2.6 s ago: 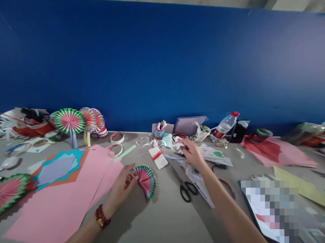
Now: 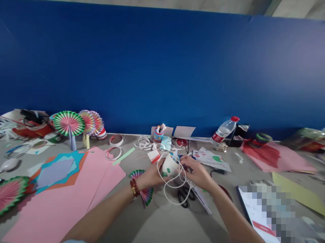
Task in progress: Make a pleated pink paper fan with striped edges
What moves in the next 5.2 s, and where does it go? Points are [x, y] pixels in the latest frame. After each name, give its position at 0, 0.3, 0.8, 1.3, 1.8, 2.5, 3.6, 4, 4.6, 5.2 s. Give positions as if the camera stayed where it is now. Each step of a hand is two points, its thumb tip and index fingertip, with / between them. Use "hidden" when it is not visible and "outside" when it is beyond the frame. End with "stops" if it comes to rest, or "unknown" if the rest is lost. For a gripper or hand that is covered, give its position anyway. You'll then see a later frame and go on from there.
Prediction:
bunch of white paper scraps: [144, 142] [144, 142] [144, 142] [144, 142] [144, 142] [144, 142] [140, 142] [130, 151] [124, 149] [133, 161]
white paper cup with green print: [168, 169] [161, 174] [144, 179] [139, 179] [139, 178] [141, 177] [128, 162] stops
paper cup with supplies and white cord: [171, 165] [166, 168] [173, 165] [198, 142] [196, 139] stops
right hand: [179, 171]/[180, 171] [173, 177]/[175, 178] [184, 170]/[186, 173] [209, 146]/[206, 146] [201, 139]/[197, 138] [195, 152]/[193, 145] [143, 144]/[140, 144] [129, 146]/[131, 144] [126, 149]/[127, 149] [154, 144]/[152, 142]

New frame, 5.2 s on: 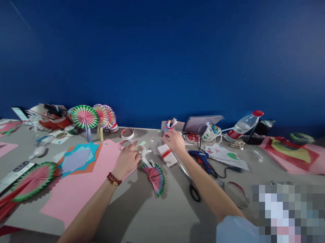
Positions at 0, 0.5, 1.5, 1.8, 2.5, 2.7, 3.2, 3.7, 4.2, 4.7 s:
bunch of white paper scraps: [144, 154] [145, 152] [147, 151] [148, 151] [144, 150] [128, 139] [146, 126] [146, 127] hidden hidden
white paper cup with green print: [140, 154] [141, 154] [142, 152] [142, 152] [140, 153] [127, 143] [145, 130] stops
left hand: [138, 154]/[138, 158] [139, 151]/[139, 155] [145, 157]/[146, 157] [144, 157]/[144, 159] [143, 158]/[144, 159] [128, 148]/[130, 147] [148, 133]/[148, 134] [150, 151]/[154, 147] [152, 179]/[155, 179] [154, 180]/[157, 181]
right hand: [164, 139]/[162, 137] [176, 129]/[173, 129] [157, 161]/[150, 145] [148, 151]/[145, 150] [155, 148]/[150, 146] [166, 148]/[163, 150] [186, 166]/[180, 165] [179, 188]/[172, 185] [173, 192]/[166, 181] [168, 165]/[170, 153]

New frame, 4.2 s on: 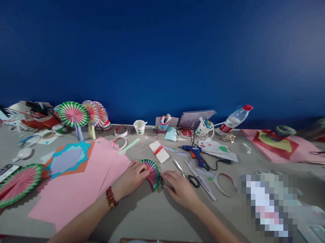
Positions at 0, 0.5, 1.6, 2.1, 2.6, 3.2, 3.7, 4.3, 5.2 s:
pleated pink half fan with striped green edge: [152, 173] [153, 173] [155, 173] stops
pack of sticks with red band: [159, 152] [161, 152] [161, 142] stops
blue hot glue gun: [194, 152] [194, 152] [193, 149] [191, 146] [196, 151] stops
lavender paper strip: hidden [178, 152] [178, 152] [178, 152] [178, 152] [174, 163] [143, 155] [140, 151] [117, 137]
lavender paper strip: hidden hidden hidden hidden hidden hidden [175, 153] [180, 153] [136, 150]
left hand: [147, 175]/[150, 174] [148, 176]/[152, 177] [148, 177]/[150, 178] [148, 177]/[151, 178] [150, 176]/[155, 172] [163, 166]/[164, 153] [147, 149]/[143, 152] [142, 147]/[139, 149] [119, 140]/[119, 141]
right hand: [167, 186]/[160, 176] [163, 161]/[164, 149] [193, 156]/[191, 154] [185, 150]/[183, 151] [162, 161]/[158, 162] [172, 153]/[171, 155] [181, 155]/[179, 153] [191, 154]/[190, 154] [153, 147]/[149, 146]

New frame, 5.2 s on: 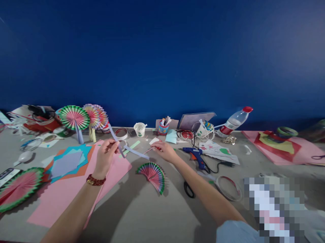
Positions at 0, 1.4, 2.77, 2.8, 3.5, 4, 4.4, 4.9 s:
pleated pink half fan with striped green edge: [154, 175] [154, 175] [156, 175] [156, 175] [159, 174] [157, 172] [158, 167] [154, 165]
lavender paper strip: [116, 140] [140, 165] [139, 152] stops
black-handled scissors: [188, 187] [188, 187] [187, 174] [188, 173] [190, 170] stops
left hand: [119, 143]/[118, 144] [139, 159]/[142, 157] [149, 179]/[154, 166] [150, 183]/[155, 168] [154, 182]/[159, 172] [151, 176]/[156, 166] [147, 170]/[149, 166] [155, 177]/[153, 179]
right hand: [153, 150]/[149, 149] [209, 182]/[208, 185] [194, 181]/[188, 173] [195, 180]/[189, 172] [163, 182]/[160, 169] [162, 181]/[160, 171] [164, 176]/[164, 175] [161, 181]/[159, 175]

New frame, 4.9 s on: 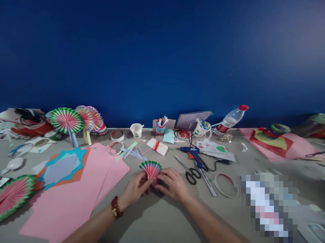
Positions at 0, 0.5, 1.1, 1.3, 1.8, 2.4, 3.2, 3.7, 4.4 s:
pleated pink half fan with striped green edge: [151, 170] [153, 174] [153, 174] [153, 174] [154, 174] [154, 174] [152, 171] [150, 175] [150, 178]
blue hot glue gun: [193, 154] [193, 153] [194, 154] [194, 154] [203, 149] [200, 145] [198, 149] stops
thin white tape roll: [183, 135] [183, 135] [183, 135] [183, 135] [183, 135] [183, 135] [183, 136] [186, 130] [169, 157]
left hand: [153, 180]/[151, 182] [152, 178]/[149, 182] [152, 179]/[150, 181] [152, 179]/[150, 181] [152, 179]/[149, 182] [152, 179]/[149, 182] [150, 174]/[147, 167] [143, 168]/[140, 171] [144, 174]/[139, 185]
right hand: [159, 183]/[157, 177] [200, 161]/[199, 154] [208, 153]/[209, 145] [210, 150]/[213, 147] [208, 155]/[208, 150] [203, 150]/[205, 146] [186, 134]/[186, 135] [192, 129]/[191, 129] [177, 153]/[173, 148]

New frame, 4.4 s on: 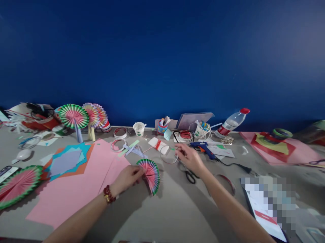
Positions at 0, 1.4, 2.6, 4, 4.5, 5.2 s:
pleated pink half fan with striped green edge: [150, 174] [149, 171] [149, 171] [148, 178] stops
thin white tape roll: [170, 155] [163, 183] [169, 180] [174, 174] [174, 175] [172, 179]
left hand: [145, 170]/[140, 180] [153, 191]/[155, 189] [148, 198]/[150, 201] [143, 176]/[142, 178] [149, 172]/[146, 170] [146, 172]/[151, 173]
right hand: [178, 152]/[174, 147] [162, 199]/[160, 198] [171, 189]/[170, 187] [176, 180]/[172, 182] [178, 181]/[175, 181] [176, 180]/[173, 181]

